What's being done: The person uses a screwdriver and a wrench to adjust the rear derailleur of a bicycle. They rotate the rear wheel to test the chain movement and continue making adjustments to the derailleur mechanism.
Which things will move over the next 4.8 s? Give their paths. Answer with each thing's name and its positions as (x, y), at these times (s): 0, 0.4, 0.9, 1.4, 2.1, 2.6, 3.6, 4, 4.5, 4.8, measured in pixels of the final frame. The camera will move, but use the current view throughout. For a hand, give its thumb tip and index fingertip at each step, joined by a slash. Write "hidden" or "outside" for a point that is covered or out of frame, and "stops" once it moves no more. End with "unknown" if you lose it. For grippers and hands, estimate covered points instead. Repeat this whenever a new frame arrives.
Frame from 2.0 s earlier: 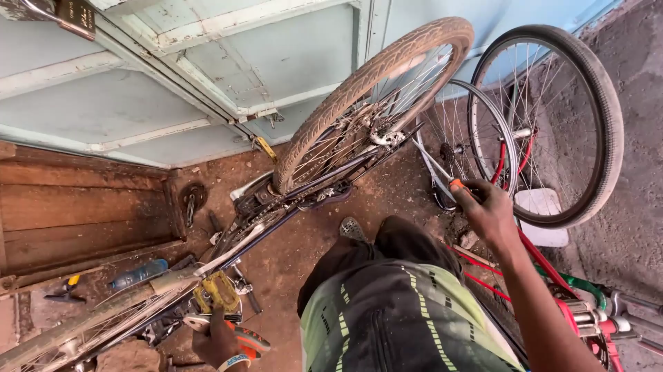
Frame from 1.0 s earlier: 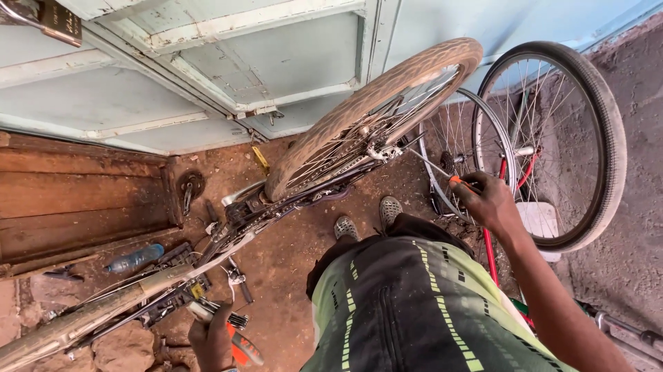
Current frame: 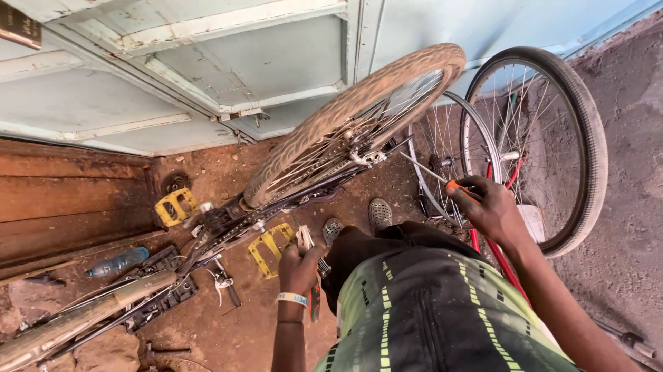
long orange-handled screwdriver: (448, 184) (456, 183) (458, 206) (451, 164) (455, 127) (437, 122) (433, 153) (431, 182) (478, 182) (470, 143)
bunch of tools (metal hex wrench set and orange-grey screwdriver): (310, 256) (322, 233) (326, 221) (323, 240) (319, 240) (386, 168) (380, 183) (394, 171) (404, 143) (421, 149)
yellow bicycle pedal: (273, 250) (286, 241) (296, 233) (296, 237) (303, 229) stops
yellow bicycle pedal: (177, 207) (167, 210) (121, 213) (111, 210) (126, 212) (115, 220) stops
left hand: (322, 249)/(313, 260) (336, 232)/(327, 240) (333, 229)/(324, 228) (330, 250)/(323, 242) (324, 230)/(313, 229) (390, 169)/(385, 162) (389, 171)/(384, 173) (407, 161)/(405, 165) (417, 131)/(417, 137) (439, 144)/(418, 161)
right hand: (450, 190)/(455, 184) (460, 188)/(460, 188) (467, 209)/(466, 212) (459, 169)/(463, 167) (468, 132)/(468, 123) (453, 100)/(460, 105) (448, 138)/(452, 145) (442, 166)/(447, 186) (483, 170)/(484, 174) (483, 127)/(483, 129)

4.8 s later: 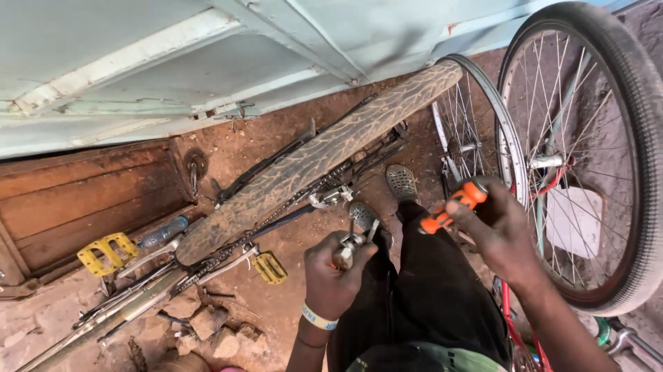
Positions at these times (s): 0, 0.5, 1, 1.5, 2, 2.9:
long orange-handled screwdriver: (433, 223) (421, 221) (412, 237) (404, 237) (472, 154) (407, 148)
bunch of tools (metal hex wrench set and orange-grey screwdriver): (350, 249) (377, 253) (380, 254) (369, 264) (336, 225) (321, 208)
left hand: (374, 244)/(346, 265) (405, 253)/(385, 249) (406, 254)/(386, 246) (359, 262)/(366, 253) (351, 215)/(340, 214) (337, 202)/(320, 223)
right hand: (451, 207)/(459, 198) (437, 203)/(432, 195) (422, 237)/(417, 220) (415, 232)/(417, 217) (503, 130)/(516, 116) (418, 134)/(429, 126)

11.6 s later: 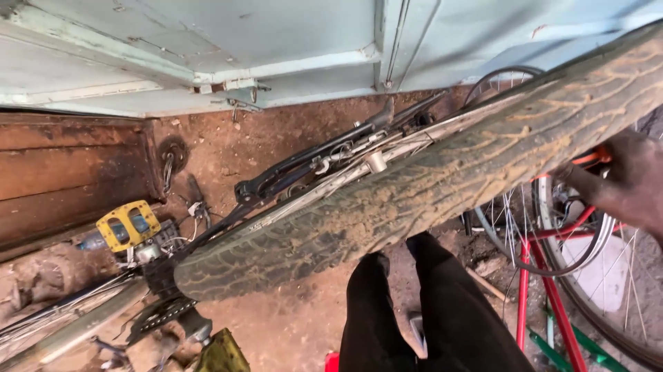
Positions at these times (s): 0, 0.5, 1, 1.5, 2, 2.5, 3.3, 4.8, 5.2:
long orange-handled screwdriver: (585, 159) (553, 163) (548, 154) (534, 188) (536, 189) (572, 204) (551, 200) (542, 167) (518, 161)
bunch of tools (metal hex wrench set and orange-grey screwdriver): hidden outside (291, 301) (233, 306) outside outside (239, 307) outside outside
bicycle rear wheel with muddy tire: (425, 186) (406, 159) (405, 121) (403, 118) (395, 138) (389, 153) (400, 134) (391, 154) (391, 154)
yellow bicycle pedal: hidden (258, 350) (285, 296) (225, 296) outside outside (230, 298) outside outside
yellow bicycle pedal: (128, 225) (75, 261) (27, 261) (112, 165) (226, 158) (123, 256) (124, 175) (183, 198) (183, 198)
right hand: (551, 168)/(574, 159) (574, 143)/(580, 142) (550, 149)/(581, 136) (555, 188)/(583, 169) (561, 184)/(578, 162) (606, 209)/(620, 184) (583, 185)/(588, 176) (567, 151)/(566, 146) (545, 142)/(533, 139)

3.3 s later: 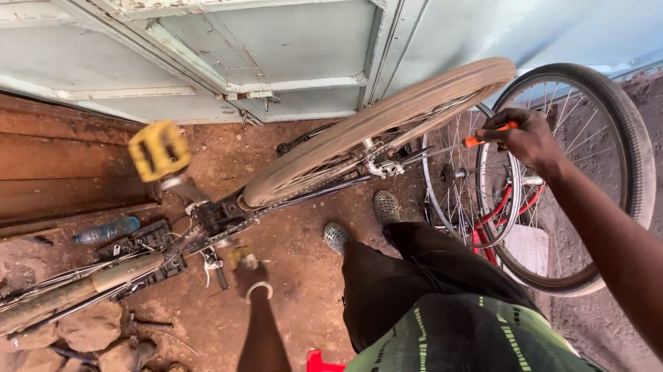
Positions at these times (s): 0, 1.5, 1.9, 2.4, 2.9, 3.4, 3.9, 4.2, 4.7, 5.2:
long orange-handled screwdriver: (466, 144) (465, 134) (453, 137) (455, 136) (454, 138) (453, 138) (452, 139) (450, 139) (451, 138) (459, 135)
bunch of tools (metal hex wrench set and orange-grey screwdriver): (249, 263) (207, 311) (204, 311) (204, 313) (200, 314) (202, 315) (204, 312) (210, 309) (360, 211) (392, 164)
yellow bicycle pedal: (241, 255) (197, 291) (195, 291) (193, 293) (190, 294) (190, 295) (191, 293) (197, 290) (204, 290) (204, 290)
yellow bicycle pedal: (160, 151) (202, 175) stops
left hand: (256, 258)/(247, 266) (235, 294)/(211, 313) (234, 294)/(211, 314) (232, 293)/(210, 319) (231, 295)/(205, 323) (232, 295)/(203, 318) (233, 292)/(193, 314) (237, 289)/(215, 318) (373, 200)/(366, 198) (395, 169)/(388, 163)
right hand: (480, 133)/(482, 128) (476, 125)/(476, 122) (467, 123)/(462, 125) (468, 122)/(464, 123) (467, 125)/(463, 124) (468, 124)/(462, 124) (467, 126)/(461, 126) (467, 127)/(461, 127) (465, 129)/(462, 127) (473, 130)/(471, 125)

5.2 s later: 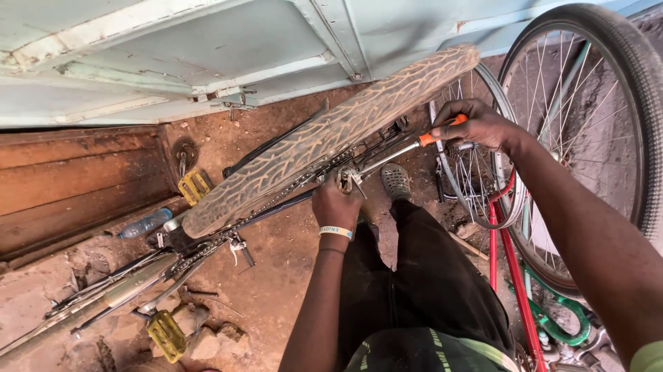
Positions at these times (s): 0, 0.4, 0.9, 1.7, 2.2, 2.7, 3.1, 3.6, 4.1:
long orange-handled screwdriver: (420, 142) (418, 140) (420, 142) (420, 143) (420, 143) (416, 137) (419, 140) (389, 223) (327, 365)
bunch of tools (metal hex wrench set and orange-grey screwdriver): (347, 182) (343, 186) (344, 184) (346, 186) (346, 185) (346, 186) (347, 186) (342, 248) (262, 328)
left hand: (349, 188)/(343, 181) (351, 184)/(341, 178) (353, 183)/(344, 180) (348, 189)/(345, 177) (350, 190)/(339, 178) (349, 196)/(337, 176) (350, 189)/(339, 179) (358, 231)/(350, 230) (274, 323)/(264, 328)
right hand: (435, 136)/(435, 127) (436, 132)/(433, 125) (440, 134)/(438, 127) (439, 135)/(437, 128) (438, 132)/(437, 130) (432, 138)/(432, 129) (434, 144)/(433, 134) (409, 230)/(412, 216) (272, 320)/(279, 297)

